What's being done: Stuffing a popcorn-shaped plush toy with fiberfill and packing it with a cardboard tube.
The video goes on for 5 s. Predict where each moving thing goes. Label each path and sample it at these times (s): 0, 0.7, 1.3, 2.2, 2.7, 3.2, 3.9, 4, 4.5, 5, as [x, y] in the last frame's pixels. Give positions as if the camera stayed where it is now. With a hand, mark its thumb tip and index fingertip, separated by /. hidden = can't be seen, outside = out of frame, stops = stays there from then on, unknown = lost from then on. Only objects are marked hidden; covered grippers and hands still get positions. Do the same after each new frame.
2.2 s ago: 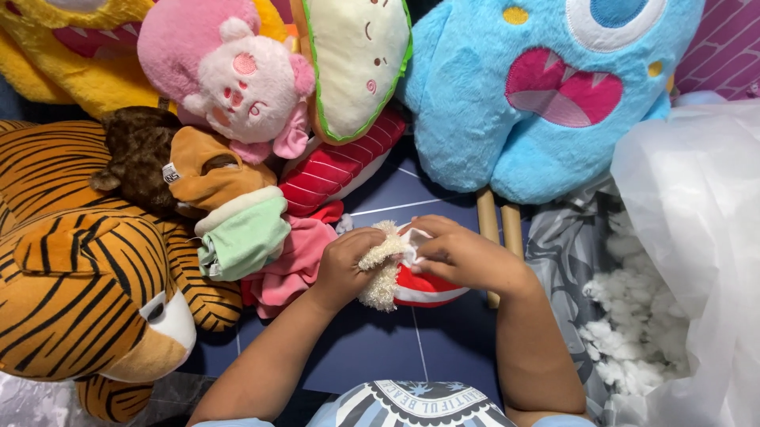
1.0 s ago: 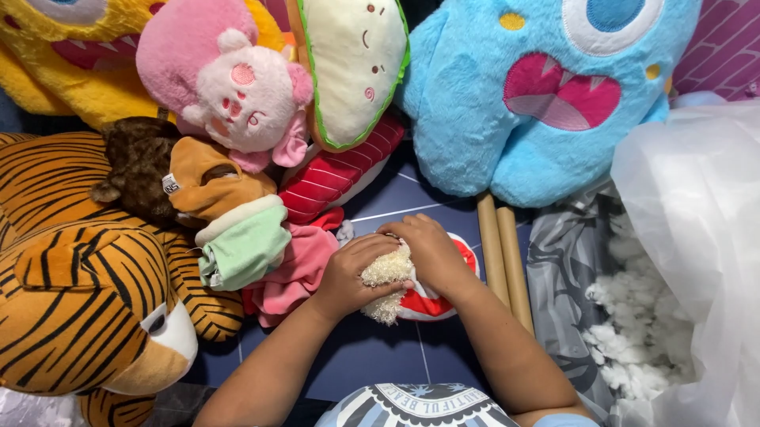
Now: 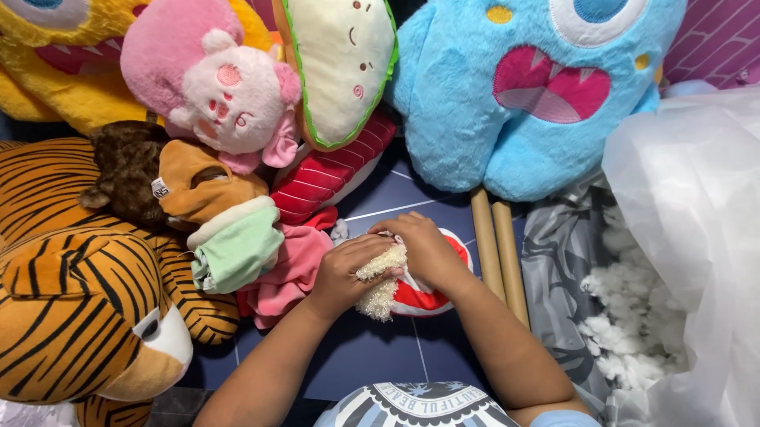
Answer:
clump of white fiberfill: hidden hidden hidden hidden hidden hidden hidden hidden [591, 235] [546, 233]
left hand: [402, 269]/[394, 249] [393, 259]/[386, 250] [394, 270]/[377, 259] [395, 275]/[379, 248] stops
right hand: [387, 256]/[369, 230] [430, 279]/[440, 259] [556, 256]/[579, 233] [560, 267]/[567, 237] [569, 264]/[568, 257] [561, 237]/[544, 221] [602, 223]/[638, 212] [616, 223]/[656, 219] [582, 249]/[613, 228] [558, 257]/[582, 231]

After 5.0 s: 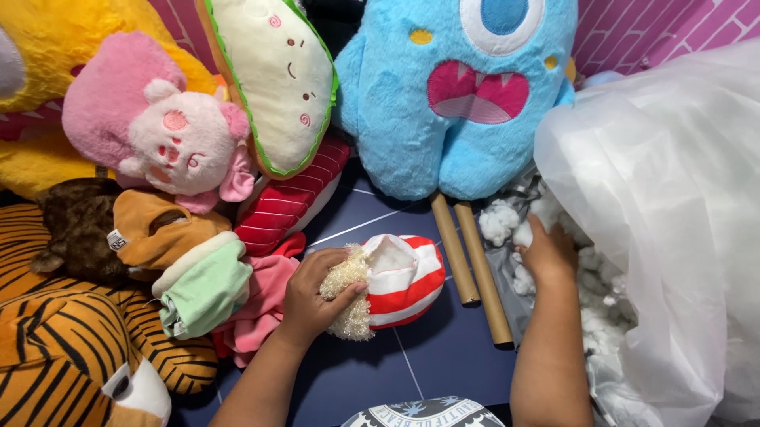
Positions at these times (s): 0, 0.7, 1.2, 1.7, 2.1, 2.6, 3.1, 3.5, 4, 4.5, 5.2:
brown cardboard tube: [483, 275] [483, 275] [483, 275] [483, 275] [483, 275] [483, 275] [483, 275] [483, 275] [483, 275] [474, 247] [479, 272]
clump of white fiberfill: [500, 222] [500, 222] [498, 209] [374, 265] [376, 268] [377, 269] [374, 276] [377, 269] [382, 265] stops
left hand: [364, 283]/[347, 260] [365, 283]/[347, 261] [374, 296]/[352, 251] [356, 290]/[362, 272] [357, 288]/[360, 278] [360, 287]/[363, 282] [363, 293]/[365, 285] [363, 289]/[365, 281] [364, 291]/[361, 280] [374, 297]/[357, 252] [371, 300]/[355, 252]
right hand: [516, 243]/[533, 216] [518, 245]/[545, 195] [495, 221]/[483, 200] [376, 284]/[362, 277] [388, 277]/[371, 248] [382, 296]/[381, 300] [384, 287]/[351, 253] [403, 296]/[372, 293] [415, 237]/[408, 215] [434, 240]/[449, 210] [456, 248]/[477, 219]

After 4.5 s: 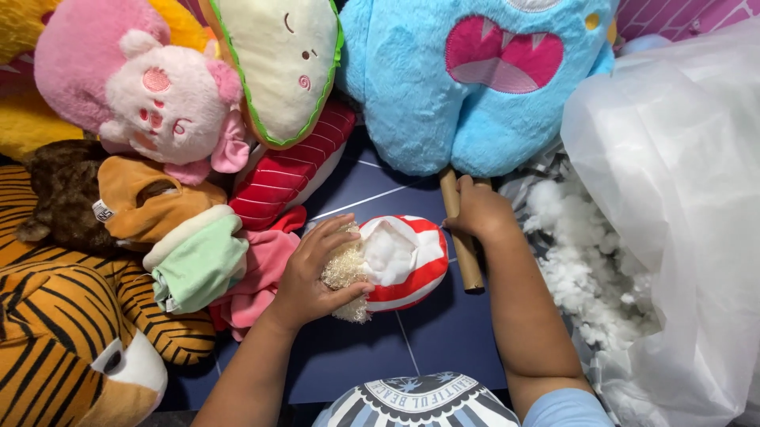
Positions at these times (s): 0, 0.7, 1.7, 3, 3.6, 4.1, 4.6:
red and white striped popcorn plush: [388, 263] [384, 269] [375, 265] [386, 269] [382, 277] [387, 280] [389, 279]
brown cardboard tube: [484, 231] [486, 259] [440, 220] [518, 256] [419, 226] [427, 241] [467, 240]
left hand: [374, 285]/[358, 237] [371, 288]/[356, 237] [361, 266]/[353, 246] [366, 266]/[353, 260] [368, 270]/[357, 266] [371, 275]/[362, 271] [369, 277]/[360, 272]
right hand: [442, 221]/[460, 190] [465, 231]/[489, 201] [435, 209]/[442, 212] [529, 237]/[538, 256] [419, 215]/[430, 226] [408, 225]/[421, 244] [462, 216]/[475, 223]

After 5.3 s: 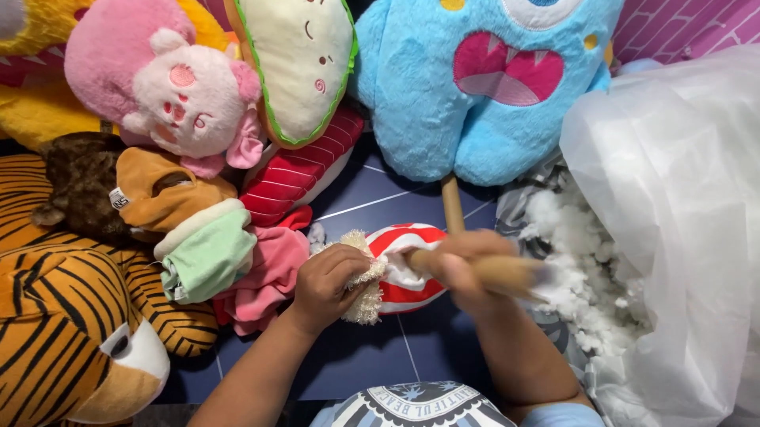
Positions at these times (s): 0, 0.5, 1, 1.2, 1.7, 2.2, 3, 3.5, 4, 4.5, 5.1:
brown cardboard tube: [473, 269] [437, 308] [446, 314] [398, 282] [447, 236] [408, 319] [483, 263] [532, 253] [439, 258] [420, 253] [512, 267]
right hand: [455, 258]/[472, 280] [399, 291]/[411, 302] [417, 305]/[421, 301] [369, 272]/[381, 287] [404, 222]/[416, 236] [362, 291]/[373, 298] [434, 242]/[447, 266] [495, 227]/[508, 247] [416, 251]/[423, 278] [395, 235]/[402, 247] [487, 244]/[496, 265]

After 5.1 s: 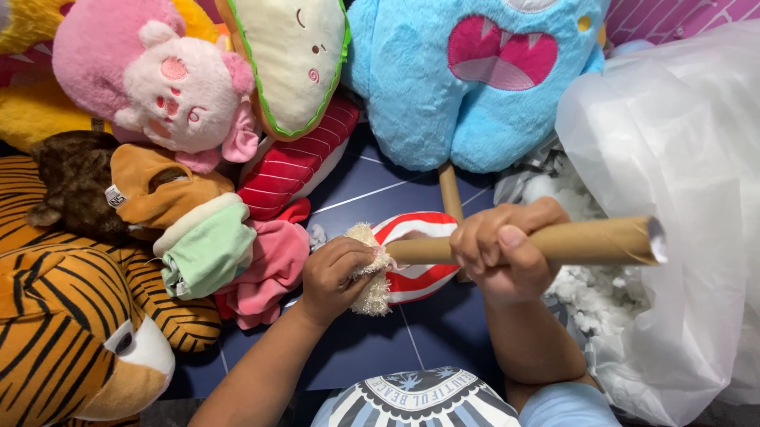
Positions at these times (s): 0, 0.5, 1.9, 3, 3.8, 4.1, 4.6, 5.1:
brown cardboard tube: [513, 246] [455, 248] [472, 227] [511, 235] [598, 245] [500, 235] [478, 222] [478, 222]
clump of white fiberfill: hidden hidden hidden hidden hidden [544, 200] [537, 196] [519, 194]
left hand: [384, 262]/[373, 260] [382, 262]/[374, 262] [378, 262]/[370, 263] [381, 262]/[372, 263] [379, 261]/[362, 258] [378, 259]/[363, 258] [378, 260]/[363, 257] [386, 273]/[366, 233]
right hand: [488, 224]/[497, 244] [428, 228]/[437, 249] [454, 214]/[464, 230] [481, 209]/[491, 228] [566, 232]/[603, 222] [482, 202]/[508, 159] [531, 214]/[535, 178] [524, 178]/[514, 178]

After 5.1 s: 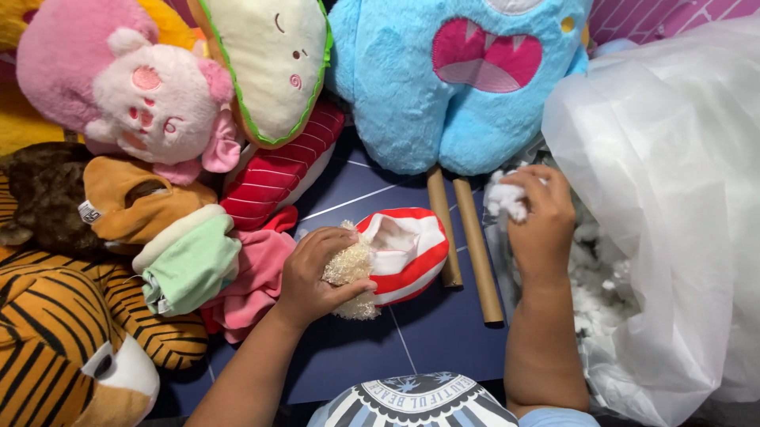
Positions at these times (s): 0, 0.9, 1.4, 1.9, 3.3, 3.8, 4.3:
red and white striped popcorn plush: [387, 259] [384, 263] [383, 268] [363, 269] [377, 258] [373, 258] [370, 253]
clump of white fiberfill: [507, 197] [387, 244] [386, 255] [362, 228] [376, 239] [370, 239] [368, 244]
left hand: [375, 282]/[354, 241] [374, 271]/[354, 244] [372, 271]/[359, 257] [358, 259]/[344, 254] [356, 259]/[345, 257] stops
right hand: [512, 181]/[502, 181] [415, 258]/[379, 249] [396, 279]/[389, 271] [380, 253]/[374, 236] [396, 267]/[379, 271] [378, 276]/[371, 256] [348, 299]/[362, 269]

